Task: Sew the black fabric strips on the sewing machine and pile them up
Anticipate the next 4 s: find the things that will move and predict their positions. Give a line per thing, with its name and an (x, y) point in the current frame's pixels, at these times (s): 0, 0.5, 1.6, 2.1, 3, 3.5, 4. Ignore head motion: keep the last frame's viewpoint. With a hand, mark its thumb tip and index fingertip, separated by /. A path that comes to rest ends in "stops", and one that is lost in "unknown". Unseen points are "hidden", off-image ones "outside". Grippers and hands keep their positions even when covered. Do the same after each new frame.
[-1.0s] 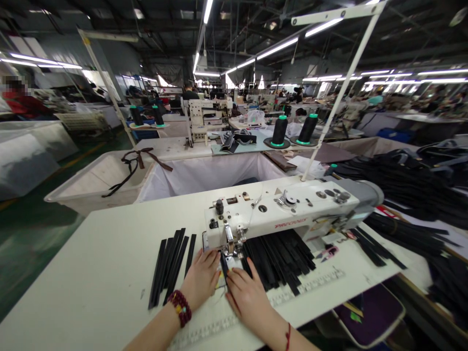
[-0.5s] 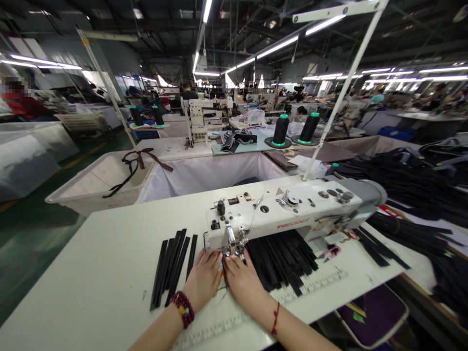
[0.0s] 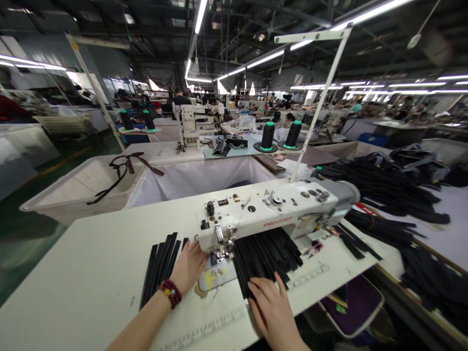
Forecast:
black fabric strip: (201, 259) (188, 260) (182, 264) stops
black fabric strip: hidden (241, 267) (222, 290) (220, 288) (223, 294) (220, 280) (217, 265)
left hand: (204, 256)/(211, 252) (190, 271)/(196, 261) (214, 288)/(218, 270) (213, 282)/(218, 265) (213, 290)/(219, 272) (213, 279)/(216, 261) (213, 276)/(215, 260)
right hand: (256, 296)/(246, 286) (244, 254)/(243, 254) (229, 330)/(225, 328) (228, 323)/(222, 321) (229, 344)/(225, 329) (221, 321)/(220, 306) (217, 298)/(215, 283)

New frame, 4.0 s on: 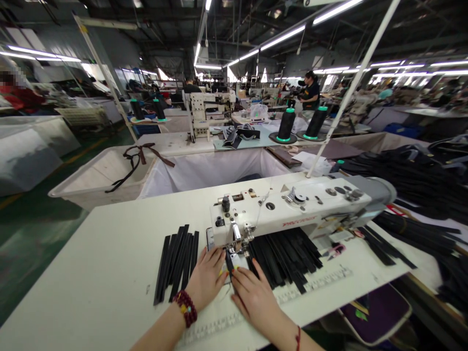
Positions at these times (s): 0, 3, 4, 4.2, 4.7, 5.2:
black fabric strip: (229, 260) (230, 291) (233, 283) (234, 287) (233, 276) (229, 261)
left hand: (225, 271)/(227, 255) (219, 290)/(229, 273) (224, 279)/(230, 261) (224, 286)/(232, 269) (223, 277)/(230, 261) (224, 270)/(228, 254)
right hand: (230, 294)/(228, 279) (241, 323)/(233, 318) (240, 306)/(232, 300) (241, 322)/(236, 310) (238, 302)/(233, 295) (235, 277)/(228, 274)

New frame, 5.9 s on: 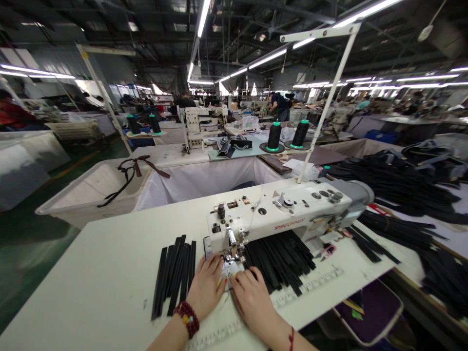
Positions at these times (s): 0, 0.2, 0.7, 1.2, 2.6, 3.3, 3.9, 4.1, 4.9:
black fabric strip: (223, 254) (223, 254) (223, 255) (222, 254) (197, 254) stops
black fabric strip: hidden hidden hidden hidden (300, 312) outside (229, 290) (229, 287) (231, 296)
left hand: (223, 278)/(226, 261) (223, 277)/(225, 261) (223, 278)/(225, 261) (221, 276)/(225, 261) (223, 277)/(228, 264) (224, 310)/(240, 295) (222, 286)/(228, 268) (221, 282)/(227, 265) (223, 294)/(230, 277)
right hand: (235, 285)/(229, 280) (244, 311)/(236, 303) (244, 315)/(236, 306) (244, 315)/(236, 308) (283, 281)/(277, 278) outside/(244, 341) (242, 316)/(233, 309) (242, 312)/(231, 304) (240, 330)/(236, 320)

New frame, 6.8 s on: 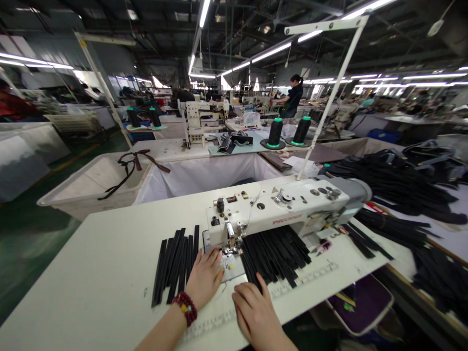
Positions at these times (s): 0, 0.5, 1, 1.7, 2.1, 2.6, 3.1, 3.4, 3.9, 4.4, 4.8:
black fabric strip: (196, 246) (211, 245) (216, 259) (227, 284) (228, 283) (229, 283) (230, 290) (229, 283) (227, 270) (223, 258) (221, 252)
black fabric strip: (220, 249) (194, 253) stops
left hand: (221, 269)/(223, 254) (217, 258)/(222, 253) unknown
right hand: (237, 305)/(231, 299) (237, 305)/(231, 300) (237, 307)/(231, 302) (243, 323)/(231, 318) (237, 318)/(232, 316) (239, 317)/(232, 317) (240, 333)/(234, 324) (235, 320)/(232, 313) (234, 291)/(227, 287) (228, 269)/(222, 266) (234, 277)/(226, 271)

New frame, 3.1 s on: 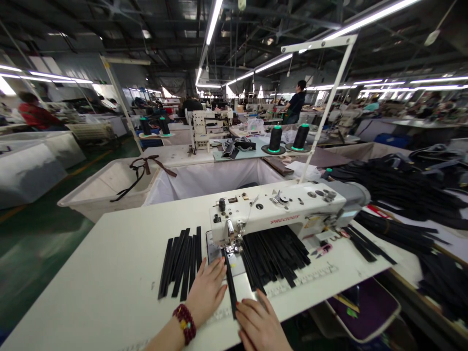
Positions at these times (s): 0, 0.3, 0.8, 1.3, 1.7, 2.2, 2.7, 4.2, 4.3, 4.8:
black fabric strip: (231, 287) (231, 280) (228, 268) (225, 257) (223, 251) (219, 249) (204, 244) stops
black fabric strip: hidden hidden hidden hidden hidden (250, 252) (259, 272) (229, 274) (229, 275) (231, 282)
left hand: (222, 283)/(229, 269) (222, 277)/(227, 262) (221, 267)/(225, 254) (222, 267)/(225, 254) (222, 265)/(225, 252) (217, 246)/(224, 242) (204, 280)/(218, 266) (219, 271)/(226, 258) (220, 271)/(226, 258) (223, 282)/(228, 267)
right hand: (239, 325)/(234, 316) (235, 313)/(232, 306) (235, 287)/(228, 283) (229, 266)/(224, 263) (235, 274)/(227, 267) (250, 250)/(250, 246) (275, 288)/(268, 279) (240, 302)/(229, 294) (239, 303)/(229, 294) (240, 321)/(233, 310)

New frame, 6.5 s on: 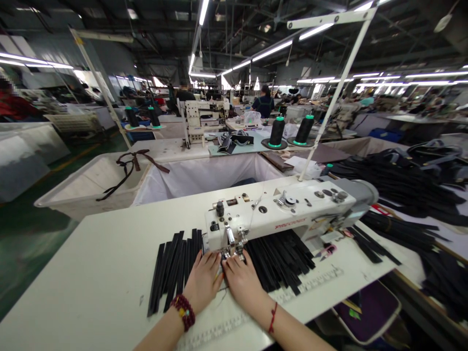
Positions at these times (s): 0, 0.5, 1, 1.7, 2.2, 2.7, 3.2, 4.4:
black fabric strip: (222, 259) (221, 259) (211, 258) (232, 301) (231, 291) (230, 294) (229, 289) (228, 279)
right hand: (227, 271)/(221, 262) (226, 272)/(222, 265) (227, 273)/(221, 268) outside (240, 334)/(235, 324) (239, 336)/(234, 329) (236, 323)/(231, 317) (233, 308)/(228, 304)

